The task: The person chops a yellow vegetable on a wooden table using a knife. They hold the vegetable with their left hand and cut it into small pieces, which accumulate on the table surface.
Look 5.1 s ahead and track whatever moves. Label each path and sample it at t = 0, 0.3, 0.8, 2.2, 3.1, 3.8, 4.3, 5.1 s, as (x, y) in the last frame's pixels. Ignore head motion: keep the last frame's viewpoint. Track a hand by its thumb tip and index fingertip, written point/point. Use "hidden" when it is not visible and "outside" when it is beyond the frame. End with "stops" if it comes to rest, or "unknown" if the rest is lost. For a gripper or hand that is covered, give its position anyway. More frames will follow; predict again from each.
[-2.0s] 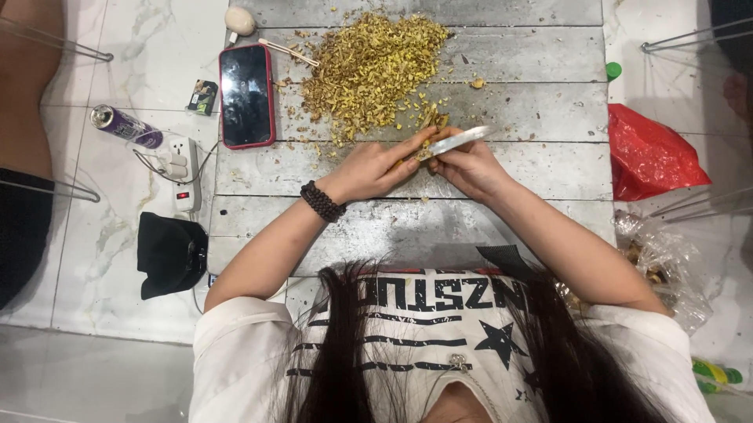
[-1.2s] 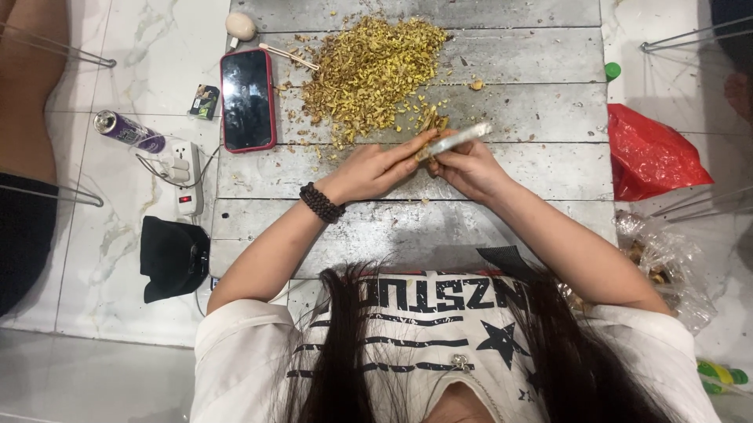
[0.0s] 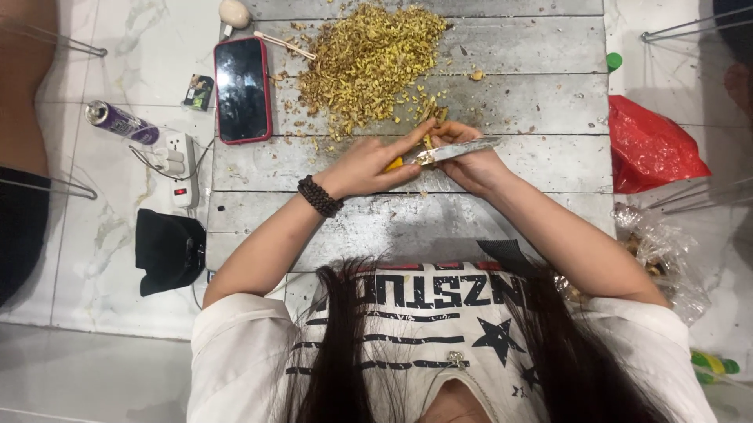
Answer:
knife with yellow handle: (440, 154) (444, 151) (438, 134) (433, 134) (432, 128) (439, 137) stops
left hand: (416, 167)/(431, 124) (417, 163)/(431, 121) (414, 152)/(429, 119) (412, 153)/(428, 120) (410, 148)/(427, 119) (415, 155)/(430, 129) stops
right hand: (436, 143)/(438, 133) (436, 139)/(440, 133) (434, 144)/(438, 135) (434, 150)/(433, 132) (434, 144)/(436, 131) (435, 143)/(432, 113) (445, 136)/(446, 116) (449, 128)/(447, 110)

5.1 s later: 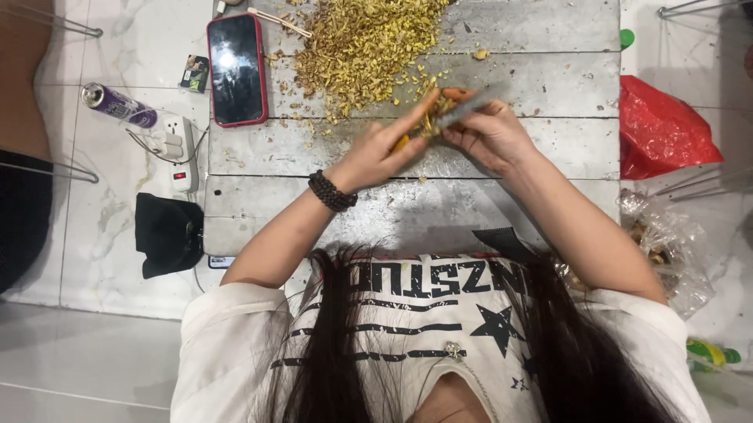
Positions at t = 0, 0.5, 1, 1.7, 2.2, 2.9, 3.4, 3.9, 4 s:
knife with yellow handle: (447, 119) (453, 126) (453, 127) (447, 117) (446, 117) (446, 118) (440, 115) (398, 78) (403, 78)
left hand: (422, 139)/(433, 95) (427, 146)/(443, 107) (427, 145)/(443, 106) (421, 139)/(432, 95) (425, 139)/(437, 97) (420, 139)/(437, 102) (417, 135)/(433, 108) (391, 102)/(383, 65) (397, 111)/(395, 78)
right hand: (456, 111)/(454, 91) (452, 121)/(457, 108) (452, 124)/(459, 110) (449, 127)/(456, 108) (447, 125)/(448, 109) (448, 129)/(448, 108) (444, 129)/(445, 104) (443, 123)/(435, 100) (443, 121)/(437, 100)

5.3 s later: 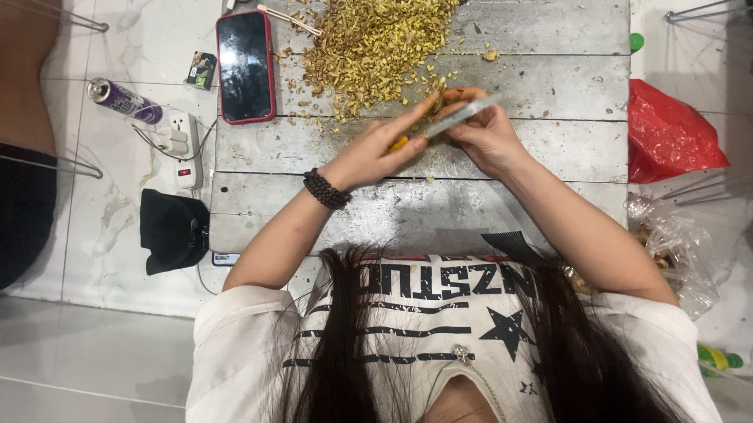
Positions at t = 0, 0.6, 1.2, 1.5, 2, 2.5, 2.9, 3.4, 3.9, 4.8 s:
knife with yellow handle: (439, 127) (444, 124) (413, 68) (404, 72) (409, 64) (426, 82) (413, 87) (405, 65) (413, 74) (375, 78)
small yellow ginger piece: (438, 127) (435, 123) (432, 115) (419, 128) (457, 120) stops
left hand: (421, 141)/(435, 99) (421, 140)/(434, 109) (403, 102)/(405, 68) (393, 101)/(377, 53) (390, 100)/(389, 57) (400, 114)/(416, 79) (397, 114)/(404, 71) (387, 105)/(394, 80) (385, 109)/(394, 85) (355, 115)/(355, 76)
right hand: (446, 126)/(448, 94) (439, 132)/(455, 88) (438, 126)/(448, 93) (431, 135)/(429, 124) (465, 99)/(467, 93) (438, 101)/(423, 101) (426, 57)/(409, 54) (483, 97)/(467, 97) (477, 98)/(464, 95) (467, 113)/(456, 109)

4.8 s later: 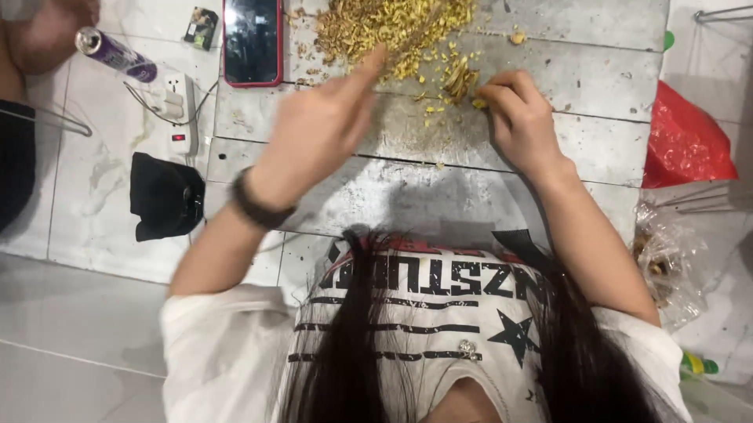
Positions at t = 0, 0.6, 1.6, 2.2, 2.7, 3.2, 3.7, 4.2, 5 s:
knife with yellow handle: (401, 52) (437, 71) (409, 46) (451, 69) (481, 111) (479, 117) (486, 116) stops
bunch of brown-skinned ginger slices: (459, 80) (459, 80) hidden (479, 88) stops
left hand: (375, 92)/(379, 48) (420, 91)/(418, 62) (389, 72)/(394, 49) (418, 96)/(435, 71) (452, 126)/(465, 87) (448, 130)/(467, 96) (447, 130)/(473, 100) stops
right hand: (490, 99)/(479, 93) (483, 100)/(479, 96) (443, 75)/(446, 67) (500, 74)/(498, 61) (481, 89)/(473, 84) (481, 87)/(468, 77) (484, 93)/(468, 78) (483, 88)/(474, 83) (479, 99)/(477, 81)

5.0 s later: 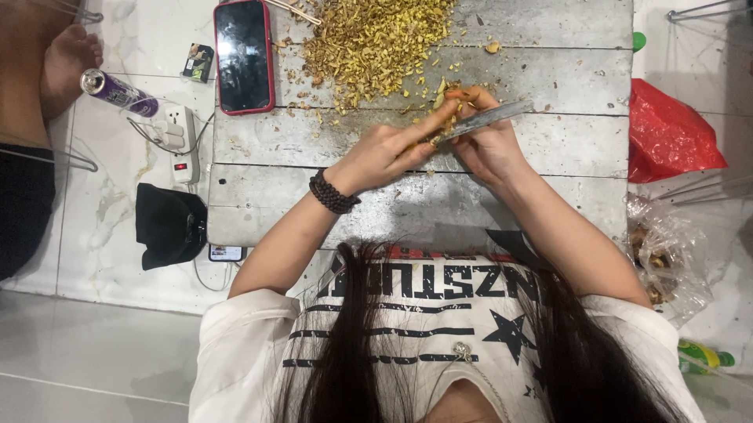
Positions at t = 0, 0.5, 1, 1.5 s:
right hand: (457, 110)/(454, 93) (460, 108)/(452, 99) (462, 105)/(461, 105) (452, 123)/(453, 111)

